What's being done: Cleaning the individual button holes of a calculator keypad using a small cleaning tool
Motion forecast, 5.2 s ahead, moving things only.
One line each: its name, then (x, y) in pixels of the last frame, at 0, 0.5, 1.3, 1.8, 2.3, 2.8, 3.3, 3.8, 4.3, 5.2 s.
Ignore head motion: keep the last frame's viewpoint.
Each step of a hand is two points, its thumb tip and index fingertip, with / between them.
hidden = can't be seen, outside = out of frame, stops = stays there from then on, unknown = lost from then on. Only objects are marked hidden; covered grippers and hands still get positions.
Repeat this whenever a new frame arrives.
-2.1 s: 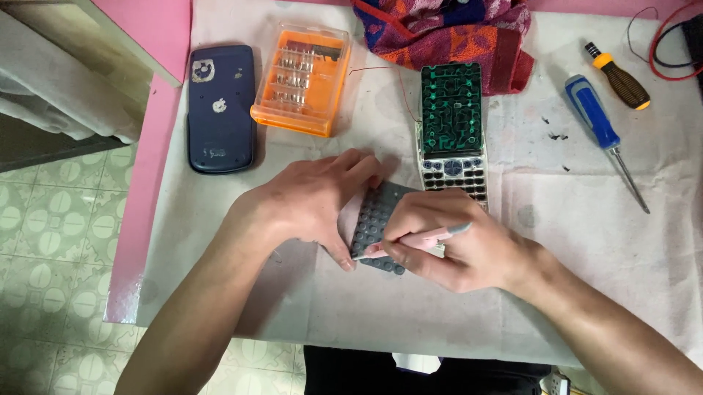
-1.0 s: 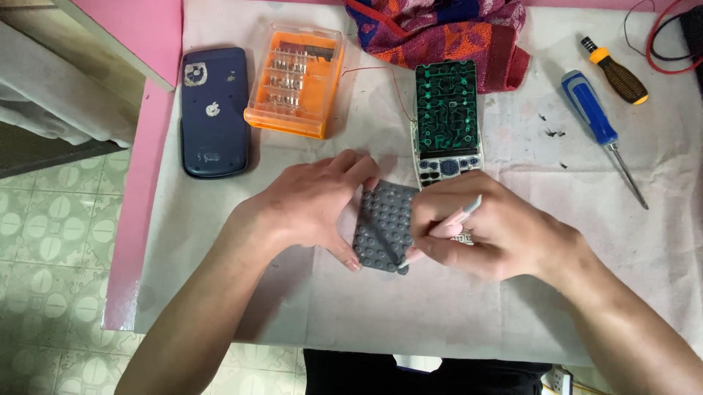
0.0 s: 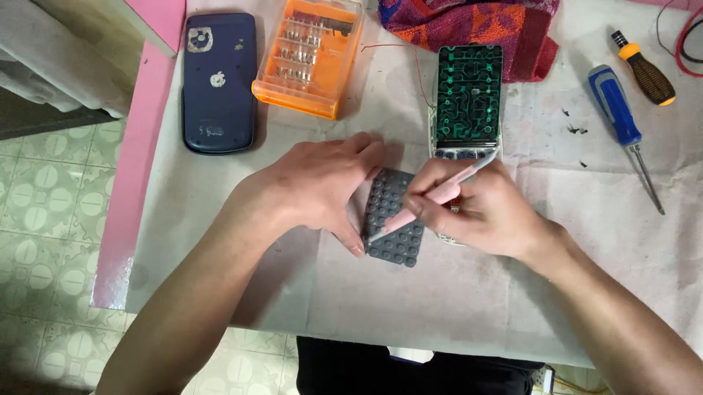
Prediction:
pink cleaning brush tool: (432, 199) (452, 176) (454, 163) (431, 202) (455, 162) (467, 146) (484, 136) (460, 147) (476, 137) (482, 131)
left hand: (356, 262)/(380, 167) (357, 262)/(367, 179) (359, 261)/(364, 183) (357, 262)/(384, 164) (356, 263)/(363, 182) (355, 261)/(361, 184) (355, 261)/(371, 183) stops
right hand: (411, 198)/(416, 213) (435, 177)/(454, 214) (432, 162)/(433, 180) (404, 205)/(411, 222) (435, 155)/(437, 170) (449, 137)/(445, 157) (466, 121)/(464, 136) (449, 133)/(451, 148) (456, 130)/(456, 143) (463, 119)/(468, 129)

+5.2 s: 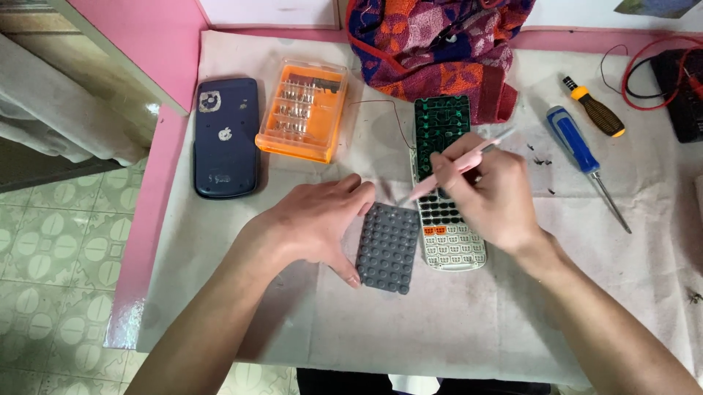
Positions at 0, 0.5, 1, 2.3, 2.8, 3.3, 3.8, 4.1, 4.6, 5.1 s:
pink cleaning brush tool: (455, 168) (411, 216) (428, 190) (445, 169) (457, 166) (411, 217) (424, 204) (428, 195) (446, 173) (461, 150)
right hand: (438, 159)/(443, 167) (397, 219)/(401, 226) (410, 189)/(417, 198) (418, 158)/(421, 173) (435, 159)/(440, 171) (391, 218)/(398, 220) (407, 204)/(411, 216) (412, 189)/(414, 205) (424, 162)/(427, 178) (443, 138)/(441, 150)

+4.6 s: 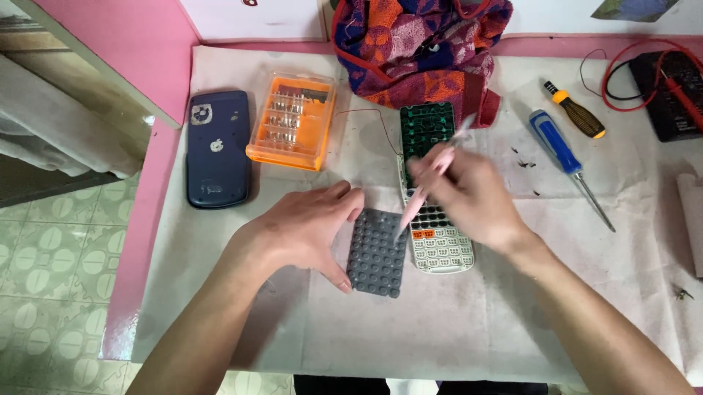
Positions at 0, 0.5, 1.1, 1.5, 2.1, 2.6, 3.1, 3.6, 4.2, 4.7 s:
gray rubber keypad membrane: (377, 252) (377, 251) (379, 251) (380, 252) (372, 262) (371, 263) (370, 264) (369, 265) (371, 262) (380, 261)
pink cleaning brush tool: (433, 178) (446, 155) (437, 166) (460, 157) (423, 186) (422, 188) (437, 180) (427, 183) (416, 199) (427, 187)
left hand: (340, 296)/(353, 224) (338, 294)/(351, 222) (344, 294)/(352, 224) (351, 300)/(359, 216) (355, 278)/(371, 205) (354, 280)/(379, 206) (351, 282)/(379, 208) (349, 283)/(349, 221) (354, 276)/(352, 214) (385, 346)/(376, 304)
right hand: (411, 168)/(415, 183) (428, 144)/(427, 156) (420, 156)/(424, 175) (446, 136)/(443, 163) (403, 178)/(407, 193) (401, 182)/(406, 194) (419, 170)/(421, 188) (398, 176)/(403, 196) (390, 195)/(400, 204) (407, 178)/(412, 194)

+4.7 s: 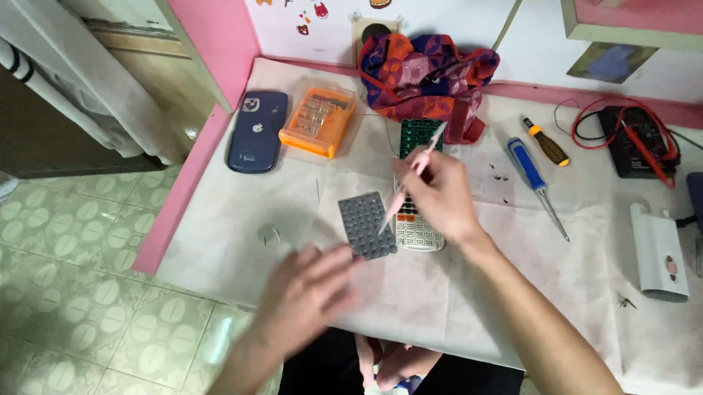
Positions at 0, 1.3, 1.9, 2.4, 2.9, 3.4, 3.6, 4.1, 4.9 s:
gray rubber keypad membrane: (367, 226) (368, 234) (368, 235) (370, 237) (367, 237) (369, 230) (368, 231) (370, 274) (364, 214)
pink cleaning brush tool: (413, 177) (390, 174) (407, 168) (401, 177) (425, 161) (416, 174) (455, 161) (457, 146) (443, 158)
left hand: (359, 293)/(359, 262) (362, 290)/(364, 268) (358, 288)/(364, 268) (360, 288)/(366, 269) (357, 289)/(363, 270) (368, 302)/(364, 277) (383, 326)/(363, 280) (365, 332)/(359, 293) (351, 177)/(345, 170)
right hand: (398, 167)/(401, 180) (372, 174)/(372, 182) (388, 160)/(388, 169) (384, 175)/(386, 181) (411, 148)/(409, 162) (403, 156)/(408, 172) (450, 139)/(456, 167) (455, 133)/(449, 142) (433, 149)/(432, 158)

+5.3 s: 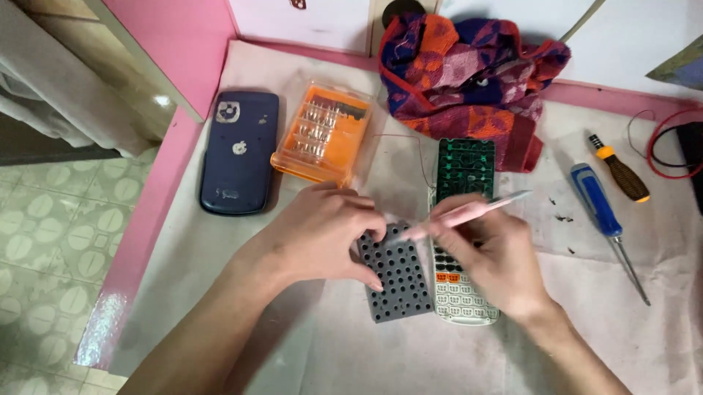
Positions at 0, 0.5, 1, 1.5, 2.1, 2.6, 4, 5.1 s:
pink cleaning brush tool: (459, 216) (452, 230) (454, 228) (550, 190) (460, 224) (479, 215) (461, 232) (463, 247)
left hand: (377, 289)/(373, 242) (378, 292)/(370, 224) (376, 290)/(372, 230) (375, 290)/(370, 234) (368, 278)/(380, 237) (370, 278)/(379, 236) (370, 280)/(380, 234) (371, 277)/(385, 235)
right hand: (432, 225)/(429, 219) (426, 237)/(427, 226) (429, 230)/(438, 216) (523, 179)/(534, 179) (437, 229)/(440, 231) (454, 218)/(455, 220) (434, 230)/(438, 227) (476, 233)/(430, 229)

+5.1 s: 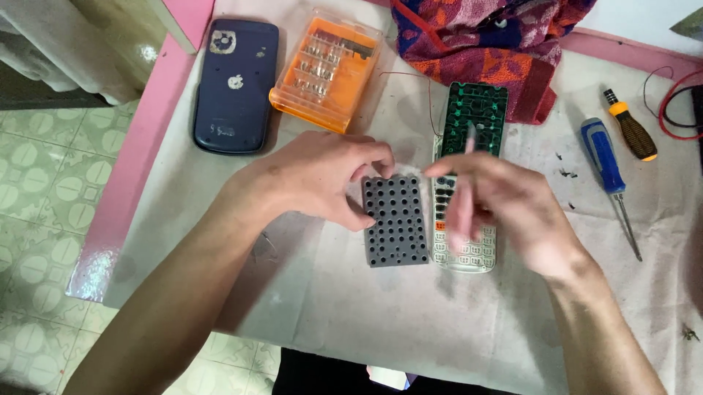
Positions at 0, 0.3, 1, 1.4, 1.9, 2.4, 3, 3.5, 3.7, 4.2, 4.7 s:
gray rubber keypad membrane: (395, 221) (397, 220) (396, 253) (395, 267) stops
pink cleaning brush tool: (465, 192) (551, 145) (550, 143) (494, 205) (468, 215) (482, 210) (464, 216) (462, 217) (464, 215) (460, 217) (462, 211)
left hand: (367, 224)/(383, 183) (368, 224)/(381, 182) (370, 230)/(389, 214) (371, 240)/(397, 215) (372, 240)/(381, 205) (366, 224)/(376, 204) (363, 216)/(379, 205) (360, 221)/(376, 205) (363, 227)/(377, 205) (360, 220)/(374, 208) (363, 222)/(372, 212)
right hand: (480, 177)/(432, 174) (537, 127)/(476, 153) (493, 149)/(479, 149) (437, 216)/(427, 210) (413, 212)/(405, 215) (422, 210)/(417, 214) (406, 215)/(405, 220) (411, 216)/(404, 219) (410, 216)/(404, 217) (405, 224)/(402, 219) (414, 219)/(409, 220)

